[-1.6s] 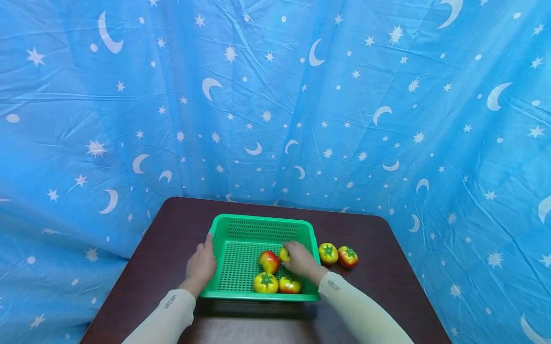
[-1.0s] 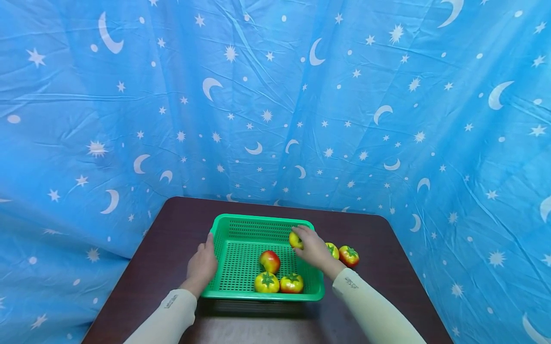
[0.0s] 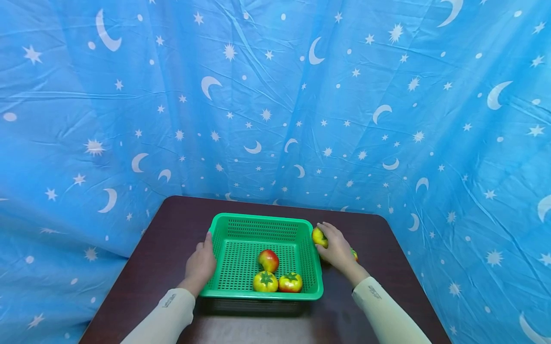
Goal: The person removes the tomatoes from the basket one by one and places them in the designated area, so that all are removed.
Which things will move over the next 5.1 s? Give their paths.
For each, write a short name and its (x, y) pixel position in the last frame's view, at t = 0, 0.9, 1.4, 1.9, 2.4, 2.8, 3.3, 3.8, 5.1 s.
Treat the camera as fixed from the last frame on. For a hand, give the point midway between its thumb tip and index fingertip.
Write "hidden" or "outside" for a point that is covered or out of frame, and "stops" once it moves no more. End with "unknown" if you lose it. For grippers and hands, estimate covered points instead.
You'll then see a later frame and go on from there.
yellow-red tomato with green stem: (321, 237) (338, 252) (342, 261) (340, 268) (336, 273) (333, 275) (332, 275) (332, 275) (336, 272)
right hand: (311, 235) (328, 250) (331, 261) (328, 267) (324, 273) (322, 275) (321, 274) (321, 273) (315, 251)

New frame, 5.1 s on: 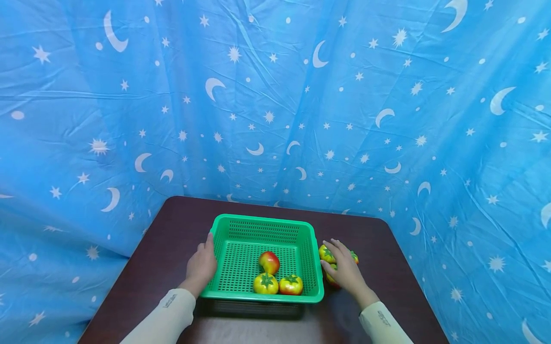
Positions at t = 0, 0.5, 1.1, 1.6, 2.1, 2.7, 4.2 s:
right hand: (316, 253) (293, 249) (272, 247) (266, 251) (262, 257) (262, 264) (261, 266)

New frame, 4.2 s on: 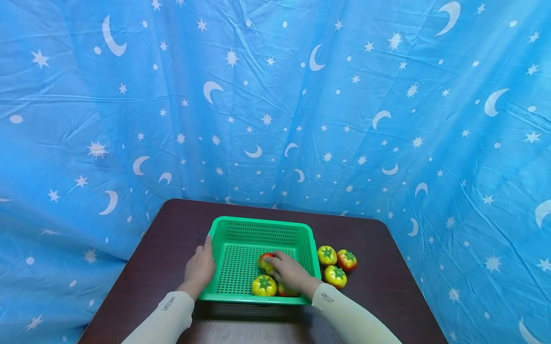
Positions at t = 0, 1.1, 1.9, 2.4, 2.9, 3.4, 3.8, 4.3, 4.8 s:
yellow tomato with green stem: (264, 287) (264, 287) (263, 287) (264, 287) (266, 286) (270, 279) (279, 266) (296, 258) (310, 258)
right hand: (260, 268) (255, 270) (253, 284) (253, 288) (255, 287) (260, 279) (269, 266) (286, 257) (301, 256)

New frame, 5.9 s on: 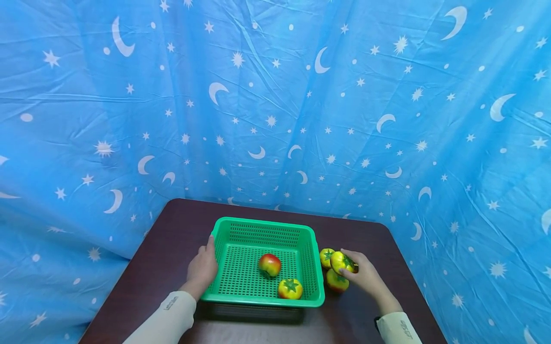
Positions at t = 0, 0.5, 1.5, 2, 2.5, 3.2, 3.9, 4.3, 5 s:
yellow tomato with green stem: (343, 263) (352, 268) (358, 275) (360, 278) (360, 281) (359, 284) (357, 287) stops
right hand: (334, 260) (343, 266) (351, 274) (352, 278) (352, 281) (351, 284) (349, 286) (349, 286) (352, 277)

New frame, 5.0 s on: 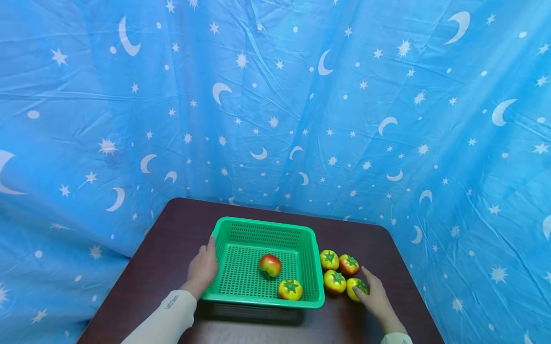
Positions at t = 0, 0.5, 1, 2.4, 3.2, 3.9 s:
right hand: (352, 279) (343, 259) (324, 248) (271, 250) (253, 248) unknown

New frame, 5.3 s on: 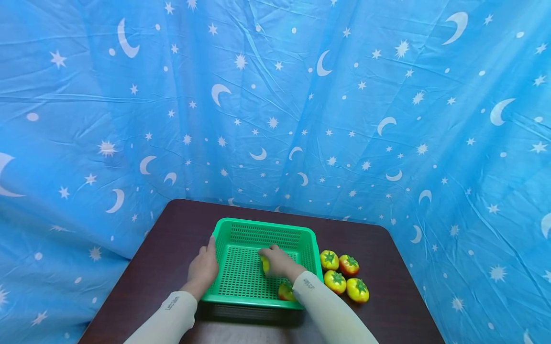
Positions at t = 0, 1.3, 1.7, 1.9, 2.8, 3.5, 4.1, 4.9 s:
red-yellow tomato with green stem: (269, 264) (296, 242) (306, 244) (310, 245) (324, 253) (335, 259) (343, 270) (347, 286)
right hand: (255, 264) (283, 243) (293, 244) (297, 244) (311, 251) (325, 257) (333, 267) (339, 283)

